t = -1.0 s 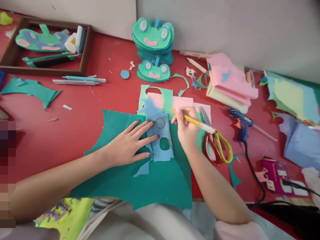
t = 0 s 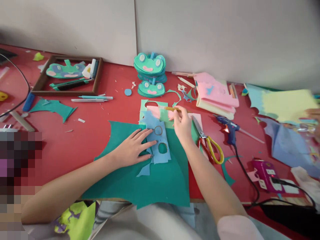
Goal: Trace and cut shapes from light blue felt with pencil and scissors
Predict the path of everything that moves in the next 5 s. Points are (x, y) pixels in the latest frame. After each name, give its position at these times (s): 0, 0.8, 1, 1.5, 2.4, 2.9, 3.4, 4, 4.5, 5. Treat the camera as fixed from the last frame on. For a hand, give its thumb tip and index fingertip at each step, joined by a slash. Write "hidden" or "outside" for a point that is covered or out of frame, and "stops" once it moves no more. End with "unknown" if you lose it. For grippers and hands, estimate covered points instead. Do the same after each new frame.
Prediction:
yellow pen: (173, 109) (187, 97) stops
scissors with red and yellow handles: (203, 137) (202, 136) (202, 136) (221, 124) (181, 116) (199, 113) (195, 114) (175, 118) stops
light blue felt piece: (158, 137) (158, 139) (158, 138) (158, 139) (161, 128) (172, 116) (168, 114) (159, 87) stops
left hand: (150, 155)/(157, 143) (149, 156)/(157, 143) (150, 156)/(156, 143) (149, 155)/(157, 142) (149, 133)/(150, 121) (171, 114)/(168, 116) (164, 114)/(157, 117) (154, 92)/(151, 94) (155, 97)/(151, 98) (151, 96)/(146, 101)

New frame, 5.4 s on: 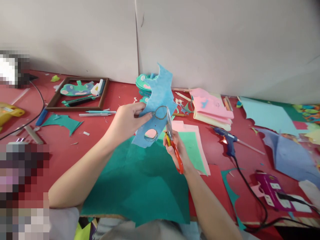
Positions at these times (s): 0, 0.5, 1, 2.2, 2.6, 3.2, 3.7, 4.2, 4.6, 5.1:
light blue felt piece: (158, 109) (158, 109) (158, 109) (163, 114) (163, 115) (163, 115) (163, 114) (160, 114) (159, 114) (158, 116)
left hand: (151, 114)/(146, 120) (152, 115)/(150, 117) (152, 115)/(152, 115) (159, 121)/(159, 120) (160, 121)/(160, 118) (160, 121)/(159, 120) (159, 120)/(158, 119) (155, 116)/(151, 120) (152, 114)/(144, 121) (151, 116)/(145, 121)

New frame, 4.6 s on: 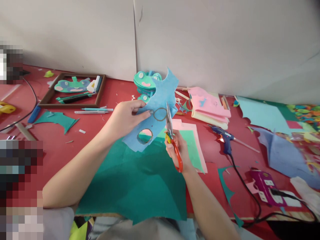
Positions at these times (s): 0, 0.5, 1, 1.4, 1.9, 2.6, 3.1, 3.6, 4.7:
light blue felt piece: (157, 111) (156, 113) (158, 116) (160, 117) (158, 117) (151, 118) (150, 119) (149, 118) (156, 113)
left hand: (150, 112)/(142, 118) (149, 113)/(143, 118) (152, 116)/(148, 120) (152, 118)/(147, 121) (152, 117)/(149, 120) (146, 117)/(146, 108) (143, 115)/(145, 107) (142, 115)/(144, 107) (140, 98)/(147, 107)
right hand: (165, 143)/(165, 134) (165, 144)/(165, 131) (166, 144)/(165, 132) (167, 142)/(166, 134) (166, 144)/(166, 133) (163, 147)/(162, 135) (162, 149)/(161, 136) (161, 148)/(160, 137) (166, 140)/(165, 133)

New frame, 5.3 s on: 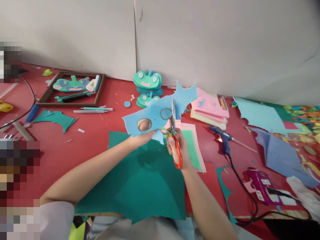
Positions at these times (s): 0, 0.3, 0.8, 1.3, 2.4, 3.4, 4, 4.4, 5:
light blue felt piece: (157, 113) (158, 113) (155, 111) (156, 109) (159, 112) (158, 109) (156, 106) (157, 108) (156, 109)

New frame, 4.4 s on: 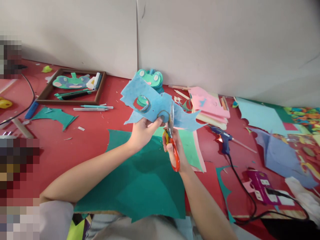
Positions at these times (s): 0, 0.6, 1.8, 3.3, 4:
light blue felt piece: (158, 107) (157, 108) (158, 101) (164, 102) (164, 101)

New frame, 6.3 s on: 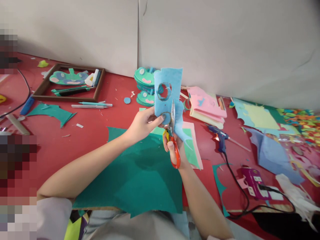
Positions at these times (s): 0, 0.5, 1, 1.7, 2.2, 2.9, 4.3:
light blue felt piece: (169, 105) (168, 104) (160, 92) (155, 85) (164, 96) (163, 93) (166, 100)
left hand: (166, 116)/(165, 119) (164, 115)/(163, 118) (156, 103)/(155, 107) (147, 99)/(149, 99) (155, 109)/(157, 110) (155, 107)/(156, 108) (158, 112)/(159, 114)
right hand: (167, 141)/(163, 132) (166, 140)/(164, 130) (165, 145)/(160, 130) (177, 141)/(161, 137) stops

